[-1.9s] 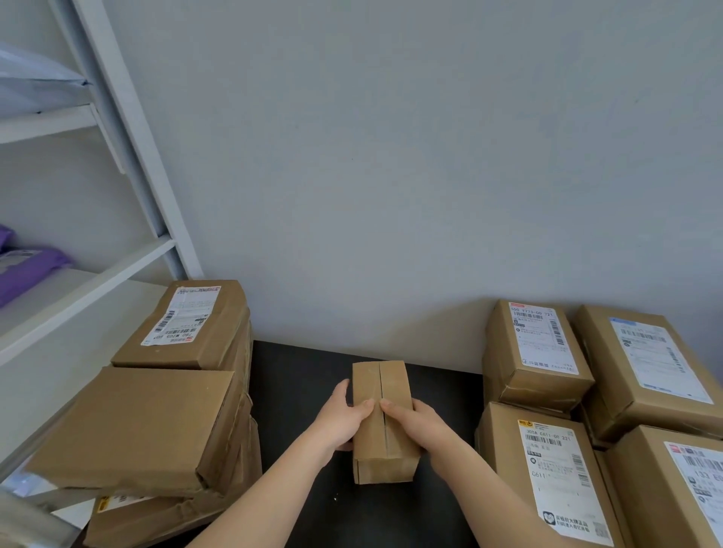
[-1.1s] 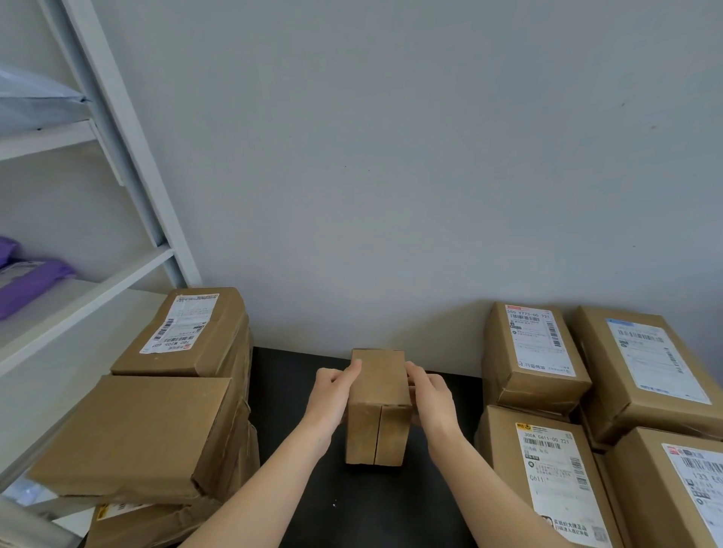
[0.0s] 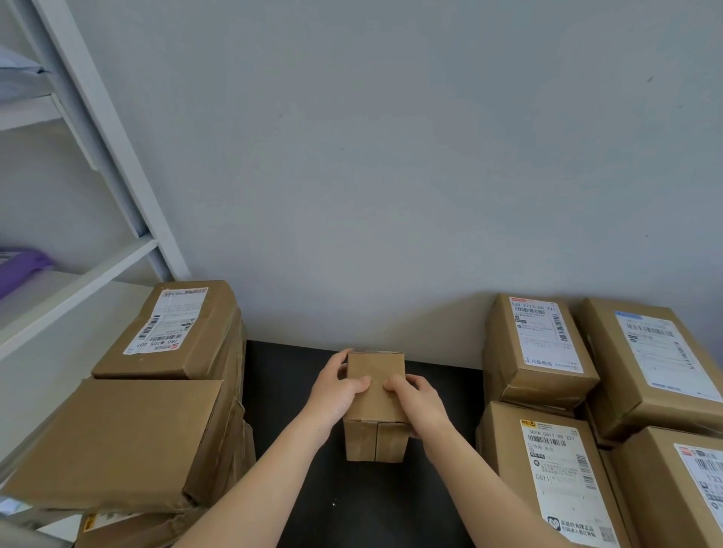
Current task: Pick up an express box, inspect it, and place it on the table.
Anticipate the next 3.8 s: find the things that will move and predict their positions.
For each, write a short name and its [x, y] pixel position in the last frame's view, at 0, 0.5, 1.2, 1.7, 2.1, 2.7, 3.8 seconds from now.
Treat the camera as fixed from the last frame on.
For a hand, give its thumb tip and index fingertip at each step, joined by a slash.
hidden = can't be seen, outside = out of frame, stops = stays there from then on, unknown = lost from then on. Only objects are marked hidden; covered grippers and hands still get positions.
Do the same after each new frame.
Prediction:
small cardboard express box: [376, 407] [377, 406] [377, 405] [382, 392] [378, 393] [382, 392] [375, 385]
left hand: [370, 371]/[353, 345] [369, 372]/[355, 346] [332, 425]/[332, 392] [370, 402]/[355, 379] [358, 361]/[365, 366] [374, 366]/[361, 358] [363, 351]/[358, 354]
right hand: [385, 377]/[401, 373] [386, 373]/[400, 367] [425, 420]/[423, 394] [383, 416]/[395, 404] [378, 419]/[404, 359] [385, 375]/[408, 355] [378, 358]/[394, 360]

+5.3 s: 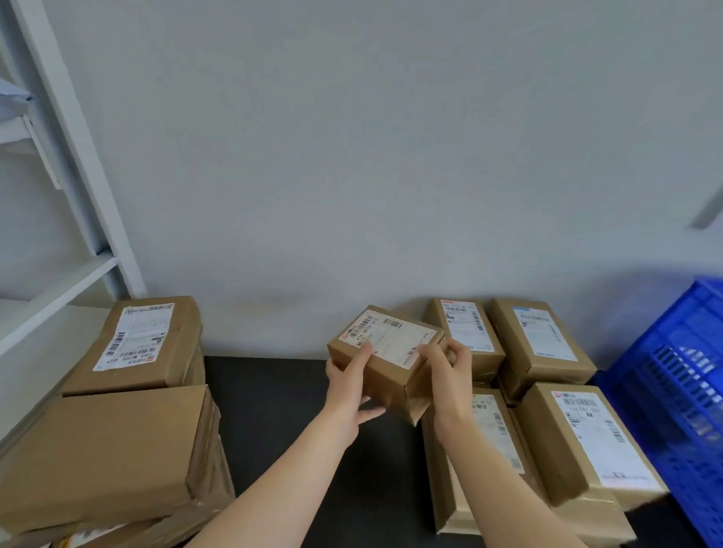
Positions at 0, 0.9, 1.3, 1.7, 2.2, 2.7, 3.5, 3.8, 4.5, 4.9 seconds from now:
small cardboard express box: [390, 359] [499, 419] [494, 414] stops
larger taped cardboard express box: [107, 458] [107, 458] [107, 458] [107, 458] [107, 458] [107, 458] [136, 455] [139, 451] [172, 445] [247, 406]
left hand: [371, 346]/[344, 352] [492, 397]/[468, 383] [488, 396]/[474, 380] [492, 396]/[473, 379] [441, 366]/[425, 337] [314, 342]/[309, 314] [136, 404]/[112, 374] [112, 413]/[53, 391] [116, 400]/[79, 371] [191, 363]/[154, 334]
right hand: [419, 345]/[437, 339] [534, 416]/[535, 392] [530, 411]/[530, 386] [532, 412]/[529, 387] [485, 374]/[478, 352] [346, 344]/[332, 323] [183, 408]/[208, 375] [170, 415]/[208, 409] [206, 401]/[232, 403] [288, 376]/[291, 386]

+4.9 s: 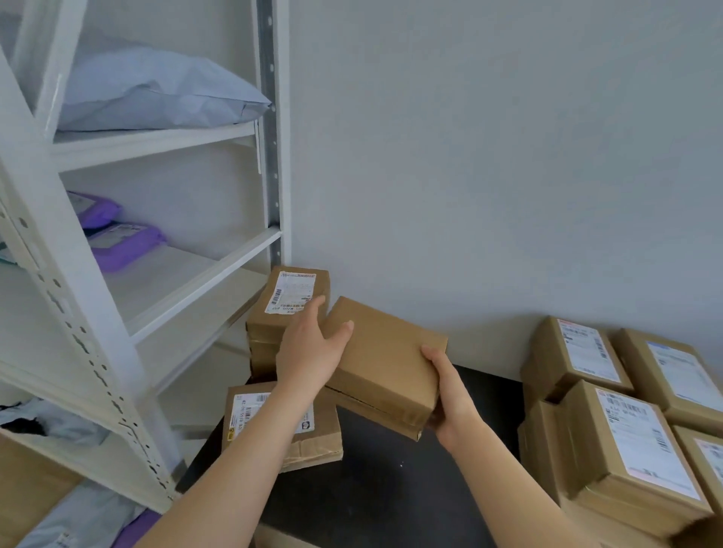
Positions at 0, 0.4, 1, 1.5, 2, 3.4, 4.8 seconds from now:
larger taped cardboard express box: [378, 365] [420, 354] [433, 400] [429, 430] [417, 445] [415, 448] [422, 421]
left hand: [351, 315]/[323, 288] [409, 323]/[345, 321] [447, 374]/[413, 364] [446, 384]/[431, 385] [444, 391]/[418, 387] [440, 391]/[411, 381] [448, 364]/[404, 359]
right hand: [418, 348]/[413, 360] [471, 355]/[465, 368] [482, 392]/[486, 400] [464, 398]/[468, 410] [445, 398]/[465, 399] [443, 396]/[461, 400] [461, 393]/[478, 382]

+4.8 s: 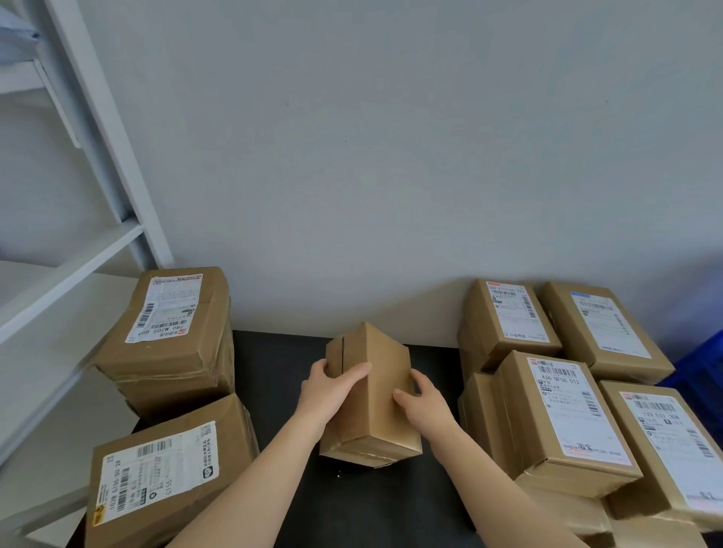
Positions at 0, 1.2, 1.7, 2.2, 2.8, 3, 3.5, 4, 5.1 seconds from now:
larger taped cardboard express box: [371, 395] [369, 414] [367, 413] [367, 413] [369, 413] [368, 414] [363, 415] [372, 418] [377, 412]
left hand: [372, 361]/[328, 357] [364, 379]/[334, 361] [366, 383]/[337, 363] [362, 382]/[333, 364] [360, 380]/[334, 362] [356, 378]/[335, 363] [321, 390]/[324, 374] [314, 404]/[320, 385] [365, 398]/[346, 385]
right hand: [392, 388]/[411, 367] [372, 387]/[398, 374] [367, 390]/[396, 373] [367, 390]/[394, 375] [367, 393]/[394, 376] [367, 394]/[397, 376] [347, 400]/[379, 358] [342, 416]/[389, 360] [378, 406]/[401, 381]

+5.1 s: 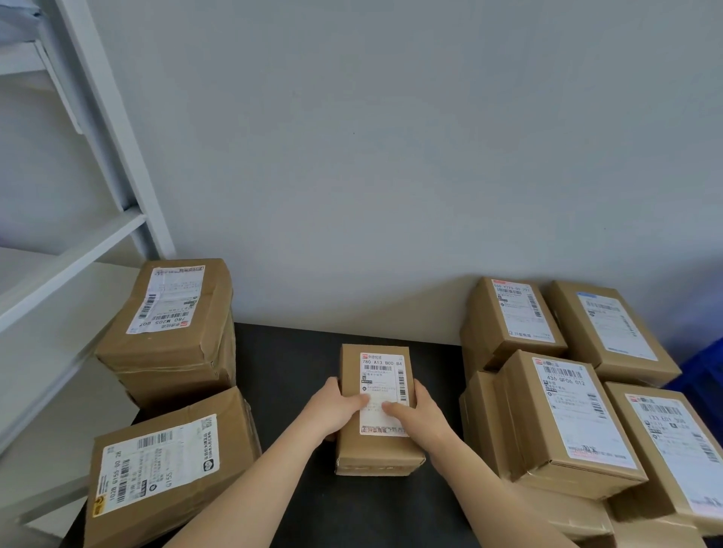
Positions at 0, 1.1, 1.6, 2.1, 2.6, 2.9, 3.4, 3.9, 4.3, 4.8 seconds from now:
larger taped cardboard express box: [378, 409] [379, 408] [380, 408] [381, 402] [377, 377] [375, 377] [368, 397] [372, 409] stops
left hand: [368, 394]/[348, 381] [368, 395]/[352, 385] [368, 396]/[350, 386] [354, 363]/[353, 375] [362, 337]/[351, 352] [356, 340]/[340, 353] [353, 369]/[334, 364] [368, 391]/[342, 367] [367, 394]/[345, 370] [368, 396]/[347, 374]
right hand: [380, 403]/[404, 378] [381, 404]/[407, 382] [384, 405]/[409, 385] [386, 399]/[417, 372] [390, 380]/[405, 359] [392, 378]/[405, 362] [386, 370]/[391, 377] [373, 398]/[391, 389] stops

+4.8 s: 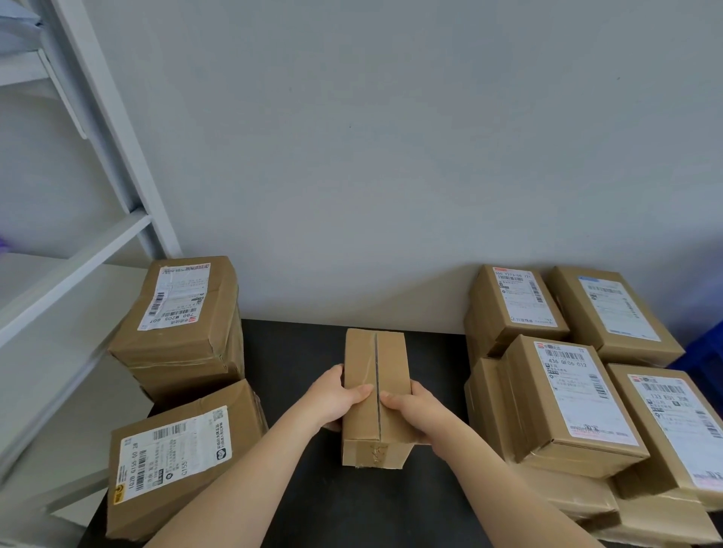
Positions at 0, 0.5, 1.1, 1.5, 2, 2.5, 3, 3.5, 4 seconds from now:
larger taped cardboard express box: [377, 398] [378, 397] [391, 397] [410, 385] [404, 371] [397, 366] stops
left hand: [373, 384]/[352, 365] [370, 387]/[350, 371] [387, 386]/[366, 369] [406, 385]/[381, 353] [389, 382]/[370, 333] [370, 327]/[370, 331] [394, 327]/[366, 316] [393, 327]/[369, 300] [393, 328]/[371, 303]
right hand: [377, 391]/[397, 382] [379, 391]/[398, 382] [393, 394]/[411, 382] [411, 381]/[427, 371] [426, 341]/[425, 344] [423, 336]/[428, 344] [407, 332]/[425, 325] [403, 334]/[419, 328] [402, 337]/[420, 331]

